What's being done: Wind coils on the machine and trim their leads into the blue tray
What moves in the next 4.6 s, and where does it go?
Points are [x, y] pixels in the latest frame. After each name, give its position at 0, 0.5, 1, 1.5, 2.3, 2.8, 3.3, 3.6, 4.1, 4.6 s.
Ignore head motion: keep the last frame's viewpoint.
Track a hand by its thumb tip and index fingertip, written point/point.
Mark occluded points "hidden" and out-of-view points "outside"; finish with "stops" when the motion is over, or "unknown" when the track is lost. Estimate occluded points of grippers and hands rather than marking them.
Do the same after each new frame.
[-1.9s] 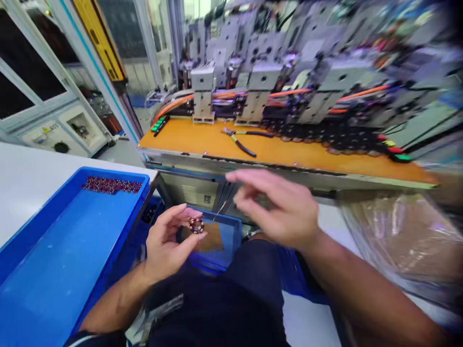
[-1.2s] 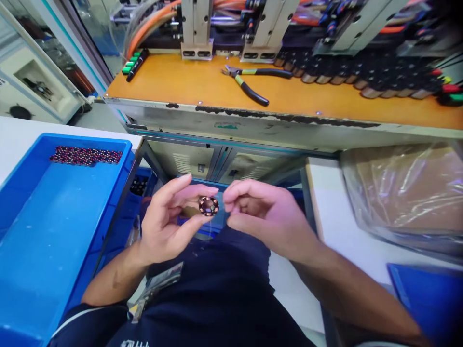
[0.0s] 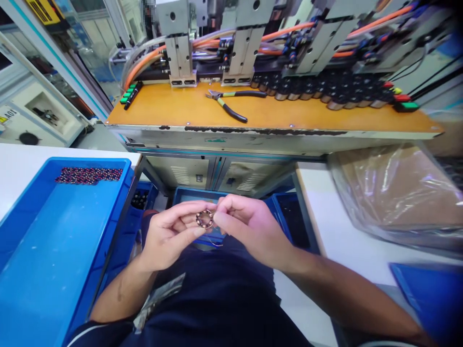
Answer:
copper-wound stator coil: [205, 219] [199, 219] [207, 233] [200, 231] [199, 238] [200, 242] [203, 254] [202, 251] [199, 252] [198, 255]
left hand: [206, 230]/[209, 207] [207, 232]/[203, 204] [209, 250]/[213, 225] [206, 249]/[206, 223] [203, 256]/[205, 230] [204, 268]/[207, 229] [212, 288]/[213, 242] [209, 286]/[212, 243] [206, 294]/[207, 244] [200, 290]/[208, 248]
right hand: [211, 216]/[222, 225] [221, 216]/[230, 228] [217, 216]/[218, 211] [209, 220]/[219, 222] [203, 238]/[212, 240] [212, 246]/[221, 255] [218, 260]/[226, 270] [218, 256]/[227, 269] [215, 265]/[221, 276] [224, 267]/[214, 271]

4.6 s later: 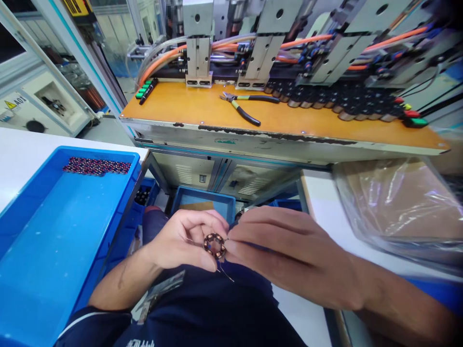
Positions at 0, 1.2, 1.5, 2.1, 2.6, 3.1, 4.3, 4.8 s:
copper-wound stator coil: [214, 246] [225, 219] [227, 235] [230, 234] [216, 257] [212, 229] [220, 242] [215, 224]
left hand: [217, 278]/[224, 240] [222, 238]/[225, 217] [207, 262]/[203, 232] [219, 250]/[227, 226] [193, 250]/[214, 234] [205, 271]/[192, 236] [214, 243]/[229, 237] [223, 253]/[195, 230]
right hand: [240, 258]/[230, 261] [245, 220]/[240, 228] [246, 235]/[244, 240] [240, 242]/[239, 249] [234, 239]/[235, 259] [233, 222]/[231, 230] [237, 238]/[229, 244] [238, 218]/[233, 226]

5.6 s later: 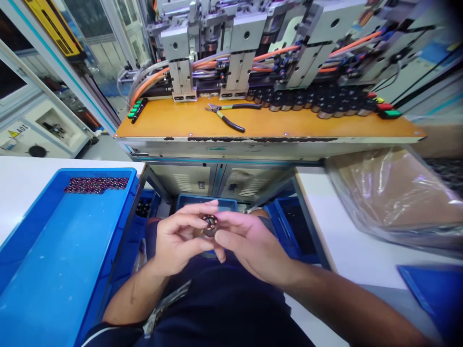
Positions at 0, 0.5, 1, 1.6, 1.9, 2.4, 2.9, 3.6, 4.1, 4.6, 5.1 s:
copper-wound stator coil: [210, 227] [217, 219] [217, 220] [220, 223] [218, 221] [186, 206] [163, 210] [187, 207] [193, 212] stops
black and green cutting pliers: [226, 113] [226, 113] [226, 113] [226, 113] [226, 113] [226, 113] [224, 119] [249, 256] [229, 242] [231, 242] [241, 240]
left hand: [212, 244]/[208, 228] [231, 236]/[221, 207] [219, 228]/[222, 214] [220, 234]/[222, 220] [218, 233]/[217, 218] [189, 219]/[191, 212] [169, 217]/[166, 212] [189, 217]/[189, 210] [195, 225]/[196, 217] [195, 225]/[197, 216] [196, 228]/[187, 222]
right hand: [211, 235]/[203, 228] [225, 222]/[224, 218] [216, 227]/[221, 219] [227, 214]/[228, 227] [227, 212]/[228, 225] [221, 143]/[224, 146] [216, 133]/[229, 127] [252, 274]/[233, 235] [238, 260]/[212, 223] [234, 260]/[214, 225] [247, 259]/[224, 222]

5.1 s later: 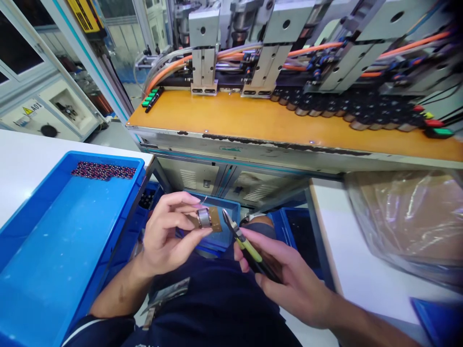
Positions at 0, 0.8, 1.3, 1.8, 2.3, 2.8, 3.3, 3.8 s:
copper-wound stator coil: [204, 218] [205, 222] [196, 220] [108, 246] [106, 196] [106, 186] hidden hidden
black and green cutting pliers: [250, 250] [243, 257] [239, 246] [244, 137] [211, 118] [206, 99] stops
left hand: [203, 230]/[198, 225] [200, 234]/[190, 234] [194, 234]/[183, 225] [104, 245]/[110, 234] [115, 194]/[112, 190] [113, 184]/[106, 178] unknown
right hand: [253, 269]/[234, 229] [254, 285]/[231, 235] [244, 270]/[223, 231] [239, 156]/[227, 124] [210, 124]/[212, 116] [203, 116]/[206, 100] outside outside

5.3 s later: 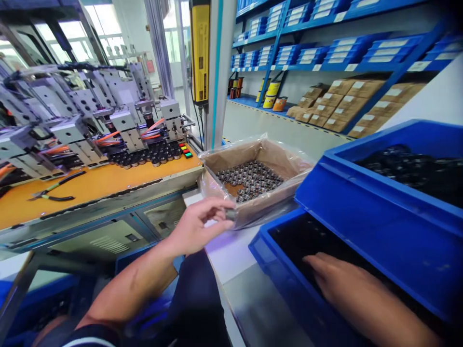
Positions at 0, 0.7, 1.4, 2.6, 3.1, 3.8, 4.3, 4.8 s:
bare steel stator core: [231, 214] [200, 281] [218, 282] [206, 301] [208, 299] [210, 300] stops
black plastic end cap: hidden [229, 290] [223, 291] [213, 307] [215, 307] [217, 309] [217, 310] [220, 306]
left hand: [234, 226]/[235, 207] [206, 300]/[205, 268] [227, 312]/[223, 272] [218, 338]/[213, 289] [220, 340]/[215, 288] [222, 339]/[217, 288] [220, 342]/[218, 290] [226, 338]/[217, 287]
right hand: [322, 265]/[301, 265] [237, 280]/[227, 278] [232, 287]/[224, 287] [218, 314]/[210, 302] [220, 312]/[213, 302] [222, 311]/[216, 309] [222, 315]/[217, 305] [223, 320]/[215, 303]

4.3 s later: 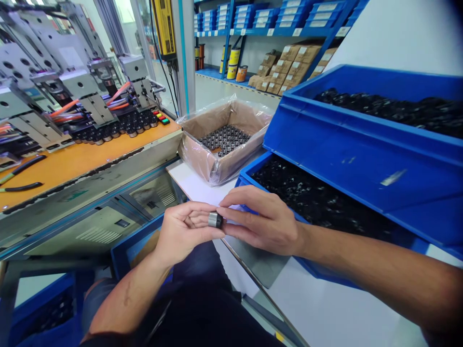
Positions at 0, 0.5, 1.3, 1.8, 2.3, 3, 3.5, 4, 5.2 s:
bare steel stator core: [213, 220] [215, 219] [171, 221] [166, 212] [155, 214] [215, 223] [210, 223] [215, 220] [217, 221]
left hand: [226, 242]/[218, 211] [230, 238]/[216, 211] [172, 228]/[175, 216] [177, 220]/[171, 204] [166, 221]/[161, 204] [224, 241]/[219, 212] [223, 240]/[217, 211] [223, 234]/[213, 207] [218, 228]/[223, 215]

